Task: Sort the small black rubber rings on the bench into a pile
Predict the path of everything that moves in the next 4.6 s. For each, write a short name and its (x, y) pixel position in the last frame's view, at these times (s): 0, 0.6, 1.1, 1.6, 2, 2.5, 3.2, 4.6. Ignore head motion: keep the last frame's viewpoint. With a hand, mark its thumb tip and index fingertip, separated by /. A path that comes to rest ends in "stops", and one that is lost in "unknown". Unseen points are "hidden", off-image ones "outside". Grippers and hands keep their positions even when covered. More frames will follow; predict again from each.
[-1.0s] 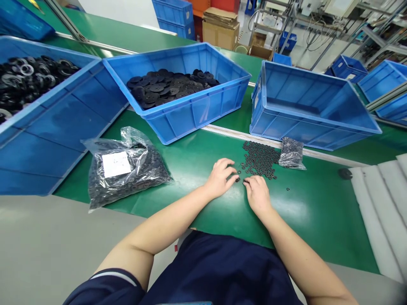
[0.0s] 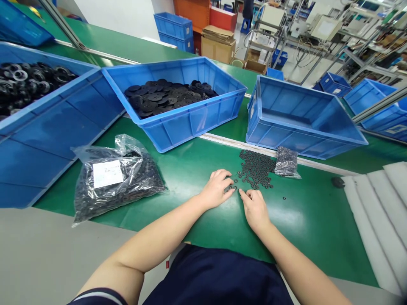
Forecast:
small stack of black rubber rings: (228, 187) hidden hidden (219, 176) (218, 175) (219, 176) (219, 176) (221, 179)
left hand: (233, 190)/(233, 187) (235, 196)/(239, 191) (236, 197)/(240, 191) (225, 175)/(226, 175) (225, 175)/(226, 175) (225, 175)/(227, 175) (225, 175)/(226, 177) (227, 179)/(228, 180)
right hand: (244, 198)/(236, 191) (242, 197)/(237, 193) (242, 197)/(237, 193) (246, 200)/(244, 198) (245, 197)/(241, 193) (243, 198)/(240, 197) (240, 197)/(238, 197) (236, 185)/(233, 186)

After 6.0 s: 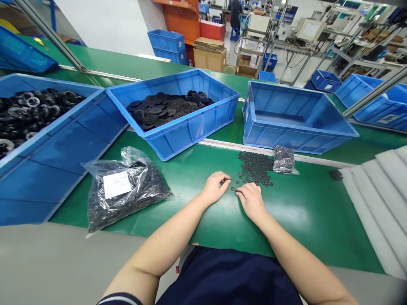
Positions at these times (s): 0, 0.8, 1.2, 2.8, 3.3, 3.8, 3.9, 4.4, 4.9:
small stack of black rubber rings: (239, 192) hidden hidden hidden hidden hidden hidden (283, 174) (254, 184)
left hand: (229, 181)/(230, 182) (236, 194)/(233, 184) (239, 192)/(235, 190) unknown

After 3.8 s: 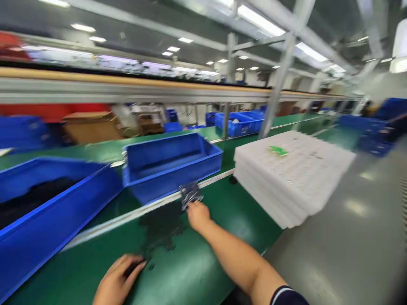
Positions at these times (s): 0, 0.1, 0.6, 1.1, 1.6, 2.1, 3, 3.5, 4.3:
blue plastic bin: (172, 165) (172, 165) (172, 165) (172, 165) (172, 165) (172, 165) (184, 158) (185, 156) (189, 155)
bunch of black plastic discs: hidden hidden hidden hidden hidden hidden hidden (180, 173) (174, 178)
small stack of black rubber rings: hidden hidden (192, 209) (157, 249) hidden hidden hidden hidden hidden
left hand: (147, 263)/(145, 264) (143, 266)/(140, 267) (137, 270)/(137, 267) (141, 271)/(137, 266) (140, 270)/(136, 270) (140, 268)/(134, 271) (126, 266)/(127, 267) (171, 186)/(157, 172) (169, 194)/(163, 175)
right hand: (190, 211)/(190, 209) (192, 210)/(190, 210) (189, 210)/(191, 210) (151, 251)/(153, 254) (143, 263)/(142, 262) (141, 267)/(135, 258) (186, 173)/(191, 172) (188, 181)/(188, 179) (185, 185)/(177, 169)

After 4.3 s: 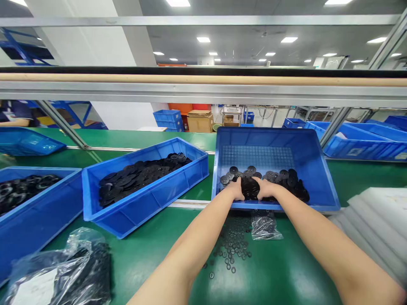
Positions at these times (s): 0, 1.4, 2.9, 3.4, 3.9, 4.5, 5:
bunch of black plastic discs: (249, 187) (247, 159) (184, 230) (181, 231) stops
black perforated disc: hidden hidden hidden hidden (142, 241) (208, 252) (209, 260)
left hand: (242, 203)/(240, 178) (240, 166)/(242, 152) (175, 244)/(174, 224) (175, 257)/(164, 227) (148, 235)/(150, 230) (209, 258)/(210, 240) (212, 259)/(215, 253)
right hand: (260, 201)/(253, 178) (253, 166)/(250, 153) (190, 240)/(182, 221) (189, 251)/(188, 230) (239, 263)/(242, 257) (230, 270)/(230, 270) (212, 263)/(210, 263)

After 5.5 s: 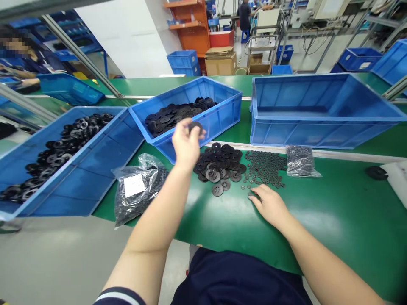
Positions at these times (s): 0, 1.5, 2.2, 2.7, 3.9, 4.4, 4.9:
black perforated disc: hidden hidden hidden hidden (241, 173) (251, 183) hidden
left hand: (201, 124)/(194, 119) (254, 193)/(248, 192) (186, 122)/(170, 108) (233, 172)/(226, 153) (241, 171)/(245, 167) (255, 181)/(256, 178) (242, 172)/(239, 171)
right hand: (252, 195)/(250, 192) (251, 195)/(246, 194) (260, 190)/(260, 186) (263, 189)/(262, 188) (262, 184)/(261, 182) (255, 186)/(250, 183) (259, 190)/(256, 187)

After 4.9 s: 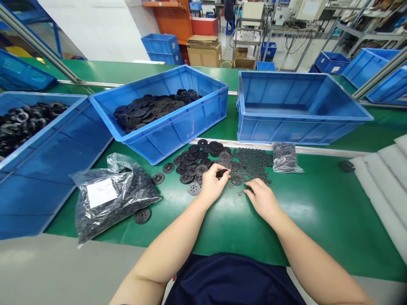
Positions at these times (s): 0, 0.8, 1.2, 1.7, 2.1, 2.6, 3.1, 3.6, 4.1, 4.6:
black perforated disc: (221, 174) (234, 180) (236, 183) hidden hidden hidden hidden hidden hidden hidden
black perforated disc: hidden hidden hidden hidden (223, 166) (234, 183) (227, 177) hidden hidden hidden
left hand: (229, 172)/(226, 171) (240, 181)/(240, 180) (244, 185)/(243, 191) (213, 163)/(217, 158) (221, 170)/(219, 166) (242, 181)/(240, 183) (235, 176)/(229, 176) (228, 183)/(226, 176) (230, 179)/(230, 178) (239, 178)/(234, 180)
right hand: (247, 189)/(244, 186) (247, 186)/(244, 183) (243, 188)/(239, 189) (242, 191)/(241, 189) (240, 192)/(239, 192) (243, 188)/(238, 184) (247, 186)/(245, 179) (252, 187)/(250, 185) (257, 184)/(256, 184) (242, 186)/(239, 185)

